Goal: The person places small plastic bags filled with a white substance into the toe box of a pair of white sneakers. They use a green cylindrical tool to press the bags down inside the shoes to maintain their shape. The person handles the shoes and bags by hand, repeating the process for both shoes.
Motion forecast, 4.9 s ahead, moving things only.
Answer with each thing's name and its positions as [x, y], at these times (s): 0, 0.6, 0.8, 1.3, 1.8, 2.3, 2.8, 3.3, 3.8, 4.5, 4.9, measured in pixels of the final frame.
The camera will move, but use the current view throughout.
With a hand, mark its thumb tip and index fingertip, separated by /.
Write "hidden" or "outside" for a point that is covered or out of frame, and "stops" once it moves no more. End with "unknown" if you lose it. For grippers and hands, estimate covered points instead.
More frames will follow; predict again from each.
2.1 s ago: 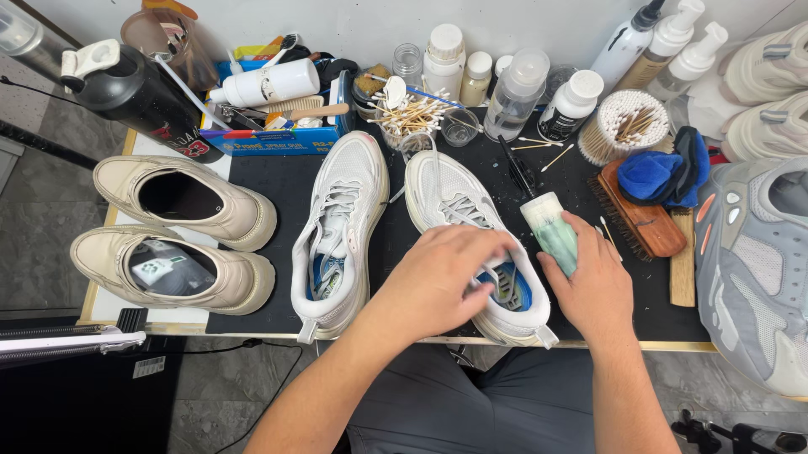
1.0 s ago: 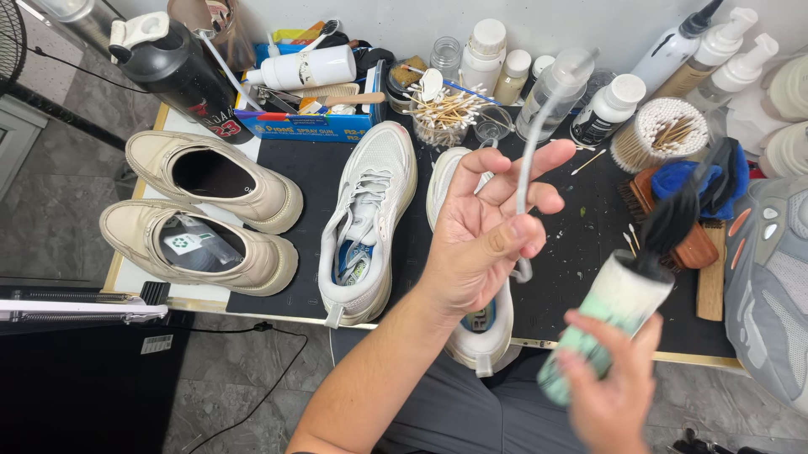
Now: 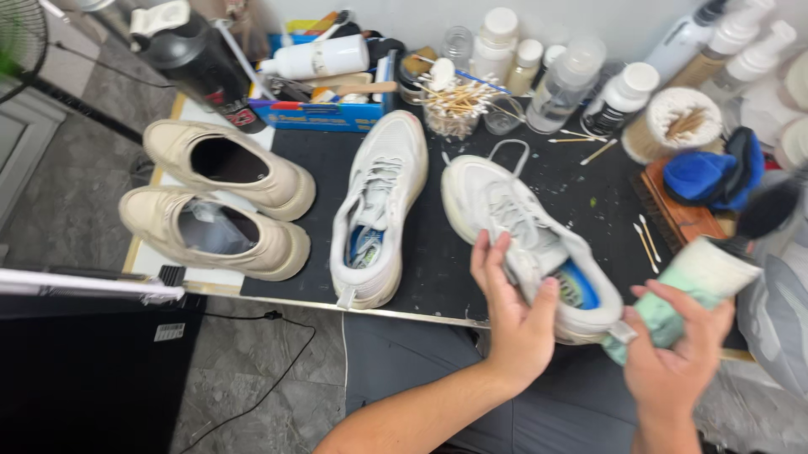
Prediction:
green and white hand pump: [688, 288] [549, 353] [478, 349] [489, 387] outside outside outside outside outside outside outside
clear inflatable plastic bag: [215, 227] [194, 225] [203, 222] [276, 269] [506, 379] [553, 433] [543, 387] [587, 358] [596, 352] [624, 359] [630, 361]
left hand: [549, 281]/[505, 235] [236, 224]/[206, 234] [218, 225]/[210, 235] [233, 246]/[235, 241] [486, 351]/[485, 318] [504, 424]/[525, 385] [513, 384]/[502, 345] [513, 370]/[505, 338] [531, 377]/[521, 341] [552, 381]/[542, 340] [573, 404]/[562, 356]
right hand: [625, 311]/[652, 290] [533, 384]/[562, 297] [476, 378]/[484, 296] [476, 381]/[474, 348] [540, 441]/[525, 388] [589, 436]/[589, 394] outside/[568, 409] [544, 447]/[534, 401] [554, 435]/[542, 391] [568, 444]/[554, 397] [579, 438]/[577, 388]

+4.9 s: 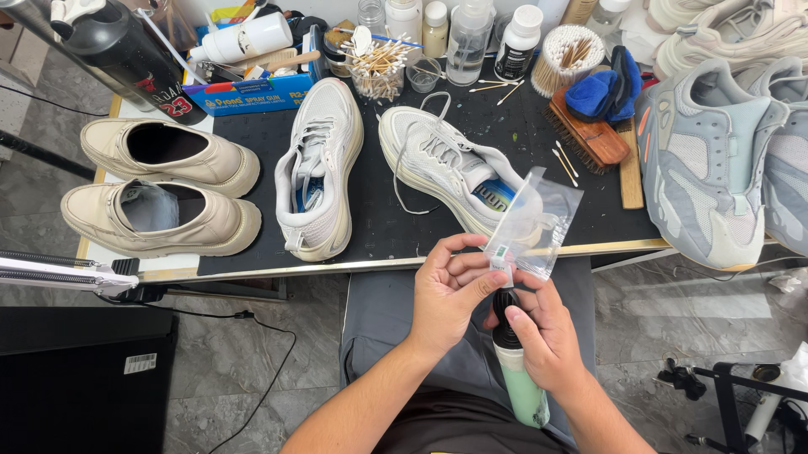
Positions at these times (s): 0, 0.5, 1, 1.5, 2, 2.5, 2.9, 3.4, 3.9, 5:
green and white hand pump: [516, 368] [528, 356] [528, 356] [528, 356] [528, 356] [528, 356] [528, 356] [527, 359] [535, 298] [482, 305]
clear inflatable plastic bag: [533, 227] [561, 231] [580, 253] [599, 233] [596, 234] [596, 242] [594, 249] [586, 292] [615, 255] [642, 259]
left hand: [497, 276]/[485, 242] [519, 268]/[503, 230] [543, 290]/[532, 250] [532, 252]/[517, 222] [537, 262]/[513, 228] [535, 275]/[516, 241] [538, 279]/[524, 246] [540, 256]/[528, 226] [555, 316]/[531, 255] [477, 336]/[464, 304]
right hand: [511, 310]/[505, 272] [535, 250]/[532, 251] [565, 271]/[560, 266] [561, 263]/[556, 257] [559, 261]/[562, 251] [551, 277]/[558, 273] [548, 285]/[547, 286] [523, 299]/[551, 263] [605, 237]/[586, 238] [577, 245]/[567, 280]

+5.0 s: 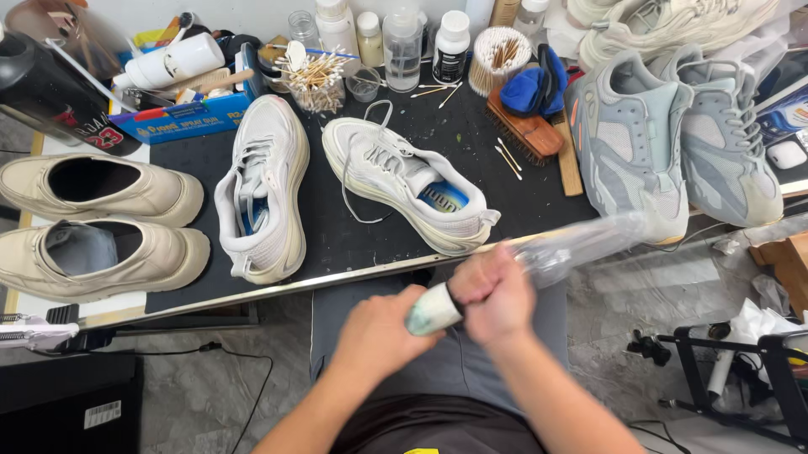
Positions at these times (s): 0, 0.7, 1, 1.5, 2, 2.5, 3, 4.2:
green and white hand pump: [432, 310] [430, 302] [441, 307] [451, 301] [444, 303] [444, 308] [446, 320] [409, 333]
clear inflatable plastic bag: [578, 247] [648, 221] [577, 240] [580, 229] [584, 231] [576, 237] [575, 245] [551, 239]
left hand: [435, 340]/[420, 309] [438, 332]/[422, 297] [450, 329]/[433, 300] [461, 325]/[440, 294] [453, 329]/[434, 298] [449, 332]/[433, 301] [460, 349]/[453, 283] [444, 340]/[447, 292]
right hand: [520, 240]/[514, 275] [571, 225]/[562, 260] [508, 245]/[502, 276] [524, 236]/[515, 270] [523, 241]/[514, 273] [512, 248]/[503, 278] [511, 260]/[496, 287] [554, 245]/[551, 213]

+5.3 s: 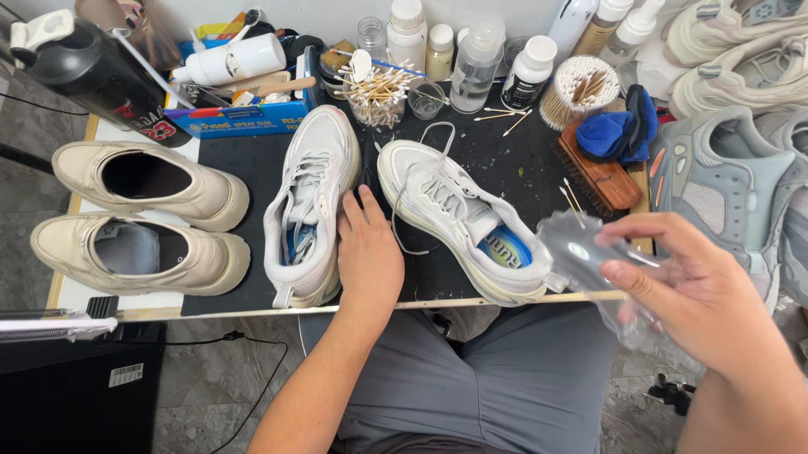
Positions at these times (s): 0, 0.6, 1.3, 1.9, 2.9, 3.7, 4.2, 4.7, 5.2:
white sneaker with blue insole: [462, 218] [456, 195] [461, 192] [514, 217] [516, 222] [514, 222] [516, 221] [516, 209] [521, 200]
clear inflatable plastic bag: [598, 271] [551, 248] [508, 203] hidden hidden hidden hidden hidden hidden
left hand: [385, 222]/[357, 183] [489, 215]/[479, 184] [495, 190]/[478, 187] [431, 220]/[426, 153] [446, 269]/[444, 170] [446, 265]/[448, 167] [447, 256]/[447, 160] [481, 210]/[496, 169] [512, 180]/[523, 155]
right hand: [607, 269]/[610, 234] [564, 275]/[542, 224] [502, 211]/[523, 184] [561, 175]/[552, 149] [531, 217]/[515, 166] [533, 236]/[496, 204] [543, 238]/[533, 176] [564, 218]/[562, 176] [574, 200]/[575, 188]

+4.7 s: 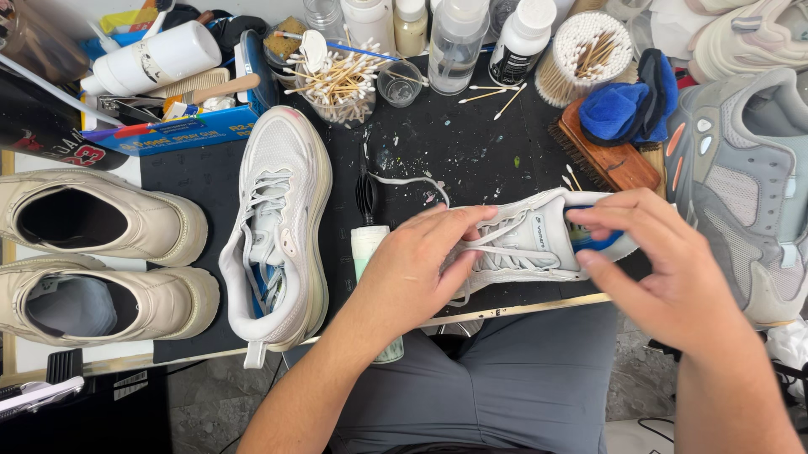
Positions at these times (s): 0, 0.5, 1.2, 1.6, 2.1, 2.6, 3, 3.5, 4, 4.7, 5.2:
white sneaker with blue insole: [520, 240] [531, 245] [519, 247] [506, 236] [540, 247] [539, 251] [533, 254] [533, 256] [528, 250] [525, 239] [527, 240]
left hand: [478, 257]/[494, 207] [519, 259]/[532, 218] [612, 219]/[608, 201] [624, 240]/[624, 231] [568, 192]/[578, 182] [586, 211]/[583, 209] [583, 221]/[577, 215] [583, 238]/[573, 225] [575, 200]/[572, 194] [571, 289]/[569, 265] [565, 279]/[563, 263]
right hand: [582, 261]/[580, 212] [596, 246]/[598, 234] [625, 255]/[626, 214] [643, 259]/[656, 237] [624, 257]/[624, 243] [621, 240]/[629, 226] [597, 274]/[589, 259] [594, 267]/[587, 253] [595, 282]/[592, 271] [577, 278]/[590, 275] [579, 294]/[582, 278]

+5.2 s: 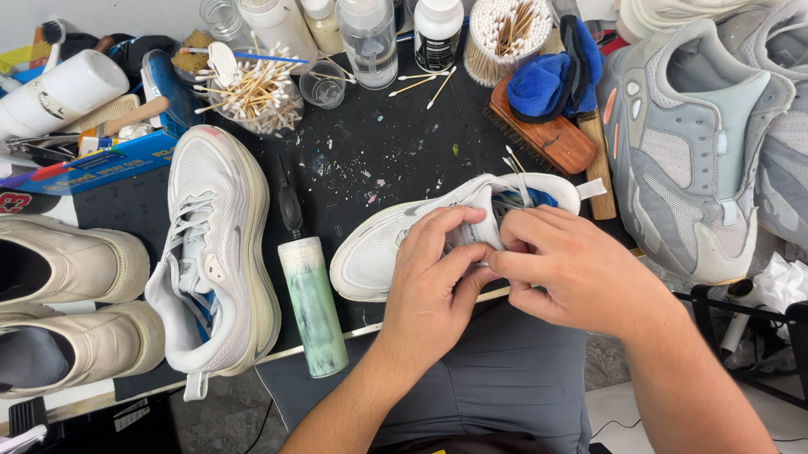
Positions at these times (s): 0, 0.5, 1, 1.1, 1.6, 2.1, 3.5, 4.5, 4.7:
left hand: [494, 273]/[488, 257] [494, 275]/[492, 257] [499, 275]/[493, 261] [498, 275]/[492, 261] [498, 277]/[493, 264] [507, 273]/[488, 257] [506, 278]/[495, 277] [487, 276]/[490, 258] [493, 282]/[492, 263]
right hand: [514, 285]/[512, 269] [510, 283]/[511, 267] [514, 278]/[524, 260] [514, 275]/[520, 258] [511, 275]/[514, 261] [500, 274]/[511, 257] [500, 276]/[512, 264] [507, 272]/[516, 264] [507, 273]/[517, 263]

